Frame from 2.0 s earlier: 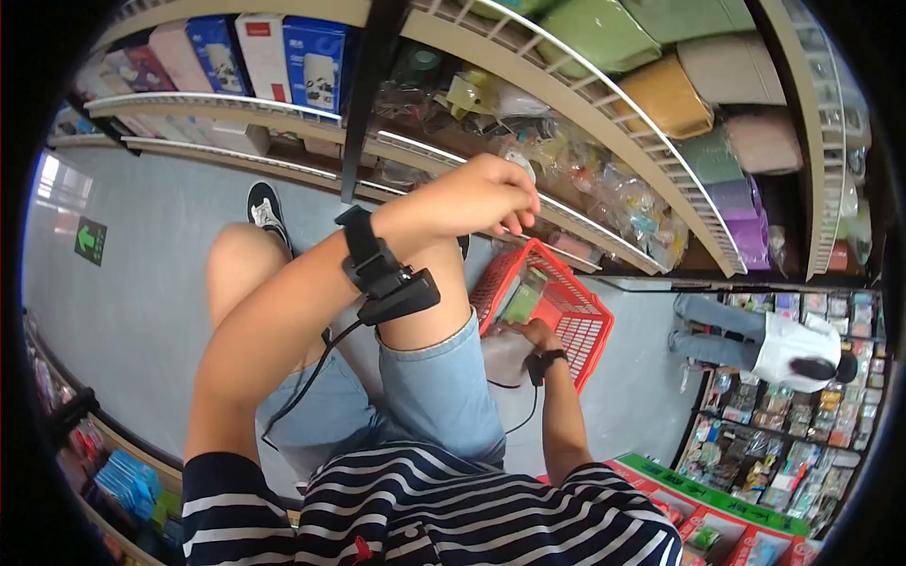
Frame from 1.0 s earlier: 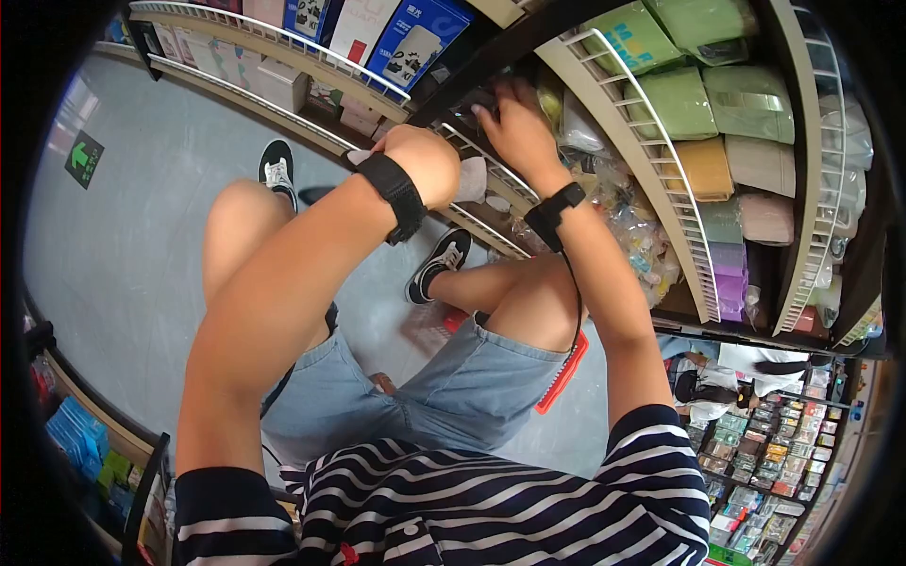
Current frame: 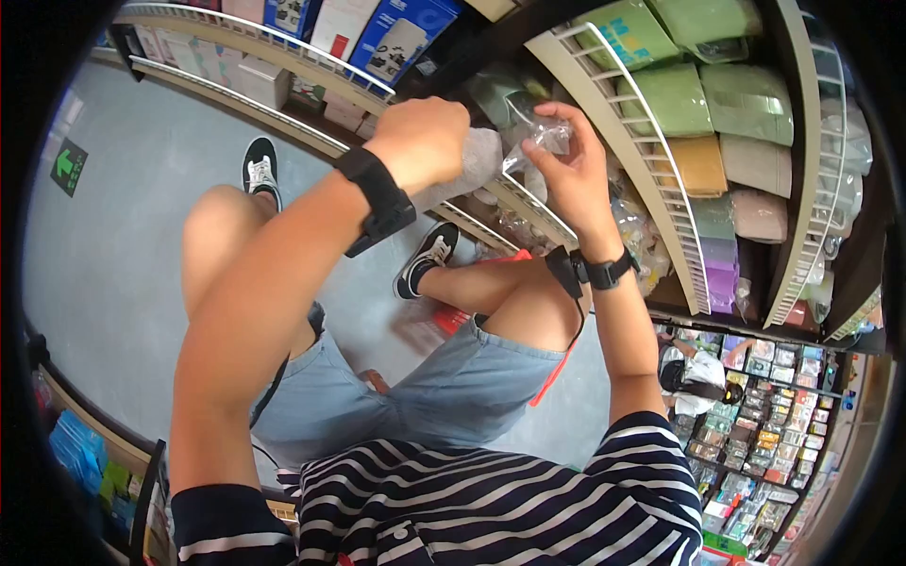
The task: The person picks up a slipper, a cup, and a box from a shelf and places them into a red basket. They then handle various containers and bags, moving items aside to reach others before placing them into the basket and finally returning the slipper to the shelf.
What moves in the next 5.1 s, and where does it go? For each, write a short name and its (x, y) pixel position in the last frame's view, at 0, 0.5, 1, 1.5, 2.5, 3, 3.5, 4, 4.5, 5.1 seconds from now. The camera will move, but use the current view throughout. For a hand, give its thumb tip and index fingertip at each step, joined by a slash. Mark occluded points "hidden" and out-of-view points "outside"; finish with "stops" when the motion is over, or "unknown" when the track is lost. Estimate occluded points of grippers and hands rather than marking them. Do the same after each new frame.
black and grey cleaning mitt: (471, 160) (509, 140) (531, 175) (551, 231) (548, 253) (536, 237) (557, 268) (570, 218) (608, 281) (489, 198)
mint green bottle in plastic wrap: (512, 113) (548, 189) (573, 200) (583, 217) (560, 182) (550, 156) (580, 194) (661, 257) (653, 299) (651, 339)
left hand: (439, 163)/(434, 145) (531, 165)/(520, 162) (532, 204)/(531, 145) (543, 245)/(562, 195) (578, 226)/(573, 177) (566, 192)/(565, 162) (579, 241)/(578, 214) (570, 270)/(589, 231) (592, 269)/(606, 249) (537, 149)/(521, 118)
right hand: (527, 148)/(541, 111) (514, 284)/(548, 253) (547, 286)/(556, 277) (536, 286)/(562, 228) (498, 289)/(538, 227) (516, 292)/(513, 241) (549, 294)/(551, 256) (665, 297)/(670, 237) (698, 317)/(695, 292) (681, 369)/(681, 355)

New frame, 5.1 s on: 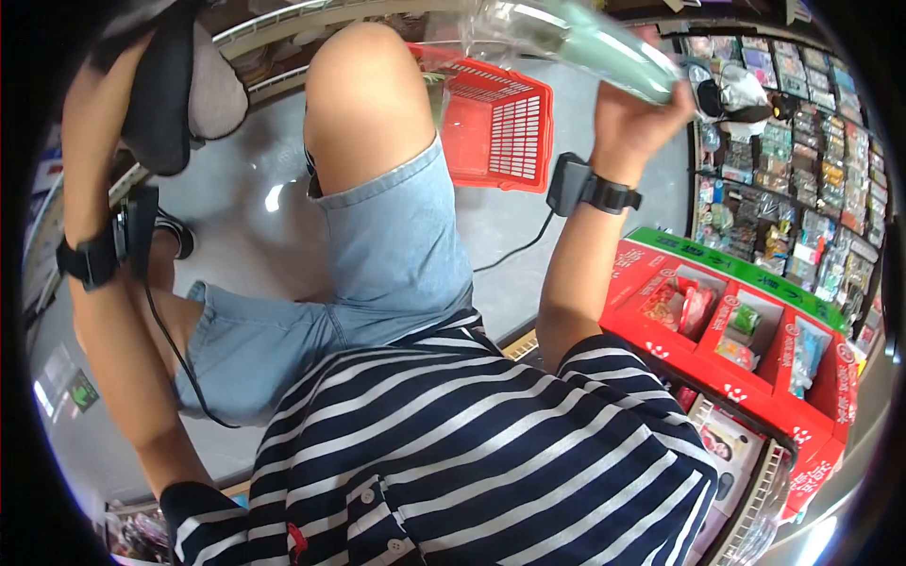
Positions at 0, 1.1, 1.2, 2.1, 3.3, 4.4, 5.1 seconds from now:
black and grey cleaning mitt: (181, 96) (193, 58) (230, 58) (245, 292) (241, 256) (141, 129) (143, 99)
left hand: (146, 34)/(133, 31) (198, 46)/(207, 22) (227, 75)/(235, 60) (240, 308)/(246, 240) (217, 232)/(237, 194) (100, 106)/(141, 76) (166, 59)/(169, 62)
right hand: (685, 83)/(671, 58) (473, 71)/(471, 59) (479, 14)/outside (118, 77)/(108, 70) unknown

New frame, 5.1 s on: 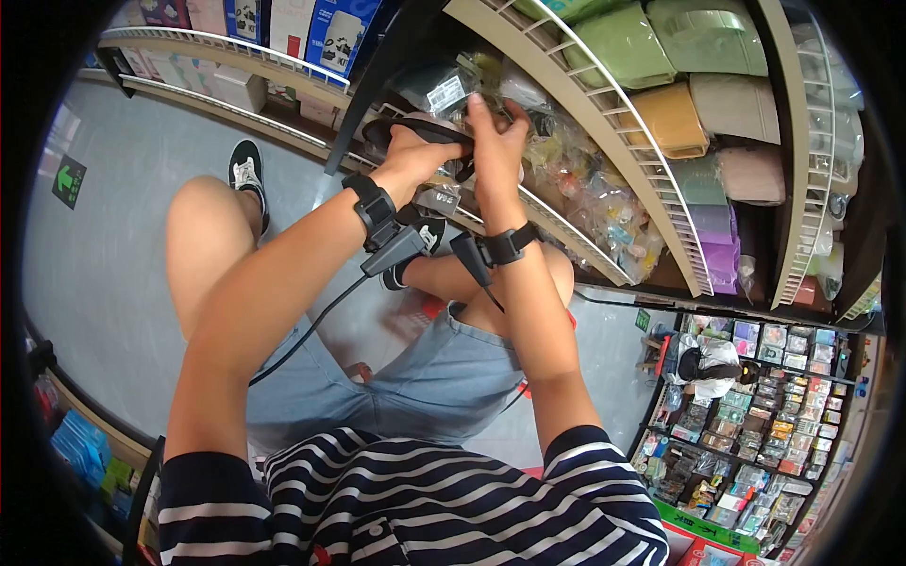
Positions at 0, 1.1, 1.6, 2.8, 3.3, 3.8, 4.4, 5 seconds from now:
black and grey cleaning mitt: (418, 134) (433, 93) (425, 133) (367, 163) (398, 130) (398, 143) (477, 148) (476, 115)
tan bottle in plastic wrap: hidden (448, 143) (462, 165) (420, 216) (418, 208) (502, 163) (475, 260) (452, 202)
dark green bottle in plastic wrap: (433, 91) (430, 115) stops
left hand: (465, 143)/(447, 135) (445, 57)/(467, 82) (437, 98)/(446, 111) (396, 116)/(372, 121) (407, 100)/(390, 105) (419, 49)/(411, 84) (493, 229)/(507, 225) (471, 111)/(483, 76)
right hand: (477, 99)/(502, 102) (465, 170)/(455, 133) (477, 144)/(465, 135) (429, 226)/(438, 182) (436, 239)/(438, 192) (528, 185)/(525, 138) (489, 198)/(477, 169) (481, 172)/(454, 137)

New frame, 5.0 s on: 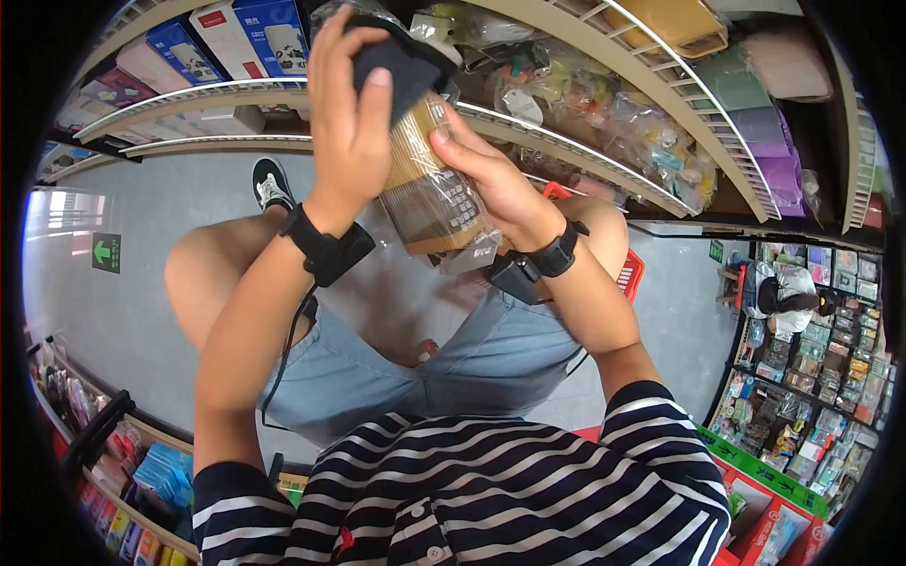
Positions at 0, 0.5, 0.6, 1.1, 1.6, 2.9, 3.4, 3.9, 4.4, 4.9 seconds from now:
black and grey cleaning mitt: (399, 71) (350, 136) (355, 141) (393, 121) (439, 147) (388, 141) (386, 163) (405, 175) (442, 191) (457, 195)
tan bottle in plastic wrap: (425, 170) (405, 139) (415, 123) (426, 124) (445, 81) (465, 119) (688, 268) (599, 266) (564, 244) hidden
left hand: (387, 70)/(391, 27) (327, 66)/(389, 63) (348, 65)/(417, 68) (388, 81)/(403, 73) (449, 174)/(408, 100) (367, 150)/(385, 141) (379, 106)/(394, 97) (413, 119)/(403, 108) (460, 150)/(453, 126) (446, 187)/(445, 160)
right hand: (438, 129)/(413, 99) (449, 112)/(417, 93) (459, 101)/(431, 79) (430, 142)/(435, 82) (476, 96)/(440, 105) (502, 125)/(511, 76) (733, 272)/(731, 249) (584, 265)/(606, 263) (542, 256)/(572, 243) (567, 128)/(570, 113)

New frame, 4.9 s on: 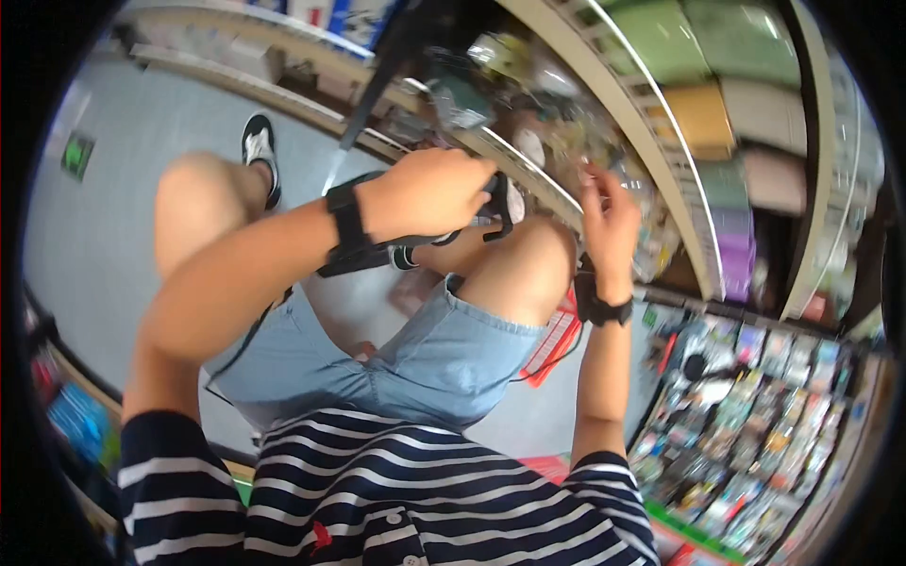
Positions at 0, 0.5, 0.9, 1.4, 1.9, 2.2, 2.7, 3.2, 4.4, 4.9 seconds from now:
black and grey cleaning mitt: (481, 209) (400, 189) (467, 141) (497, 261) (502, 224) (474, 273) (529, 173) (451, 111) (456, 286) (372, 321)
dark green bottle in plastic wrap: (457, 93) (447, 77) (501, 168) (595, 211) (618, 293) (641, 309) (621, 184) hidden (528, 157) (506, 123)
left hand: (476, 200)/(479, 175) (423, 148)/(413, 148) (490, 146)/(452, 118) (507, 220)/(543, 251) (521, 162)/(557, 194) (509, 164)/(548, 192) (546, 189)/(567, 167) (549, 211)/(581, 147) (506, 207)/(496, 194) (469, 330)/(463, 293)
right hand: (587, 183)/(591, 171) (447, 97)/(468, 61) (493, 230)/(512, 185) (502, 293)/(604, 262) (507, 268)/(543, 238) (502, 262)/(550, 232) (552, 240)/(583, 206) (514, 261)/(557, 205) (519, 272)/(582, 212) (518, 232)/(511, 156)

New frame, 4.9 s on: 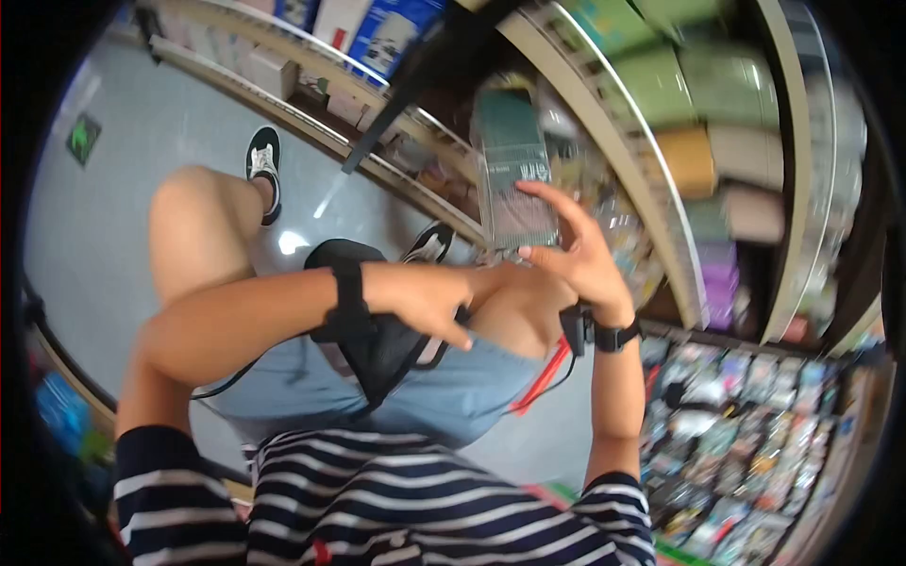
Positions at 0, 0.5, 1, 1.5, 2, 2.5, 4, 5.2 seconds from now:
black and grey cleaning mitt: (379, 340) (365, 283) (374, 272) (380, 274) (383, 267) (405, 328) (409, 298) (398, 293)
tan bottle in plastic wrap: hidden hidden hidden hidden hidden (511, 311) (471, 87) hidden
dark green bottle in plastic wrap: (514, 163) (445, 109) hidden hidden hidden hidden hidden hidden
left hand: (472, 352)/(466, 318) (446, 353)/(432, 326) (443, 341)/(445, 327) (450, 345)/(450, 331) (458, 344)/(444, 322) (450, 355)/(438, 329) (445, 367)/(453, 363) (439, 360)/(449, 356)
right hand: (522, 263)/(519, 195) (448, 126)/(451, 87) (428, 107)/(435, 90) (423, 93)/(424, 76) (451, 131)/(448, 114) (516, 308)/(524, 307) (466, 97)/(488, 66) (479, 68)/(481, 61)

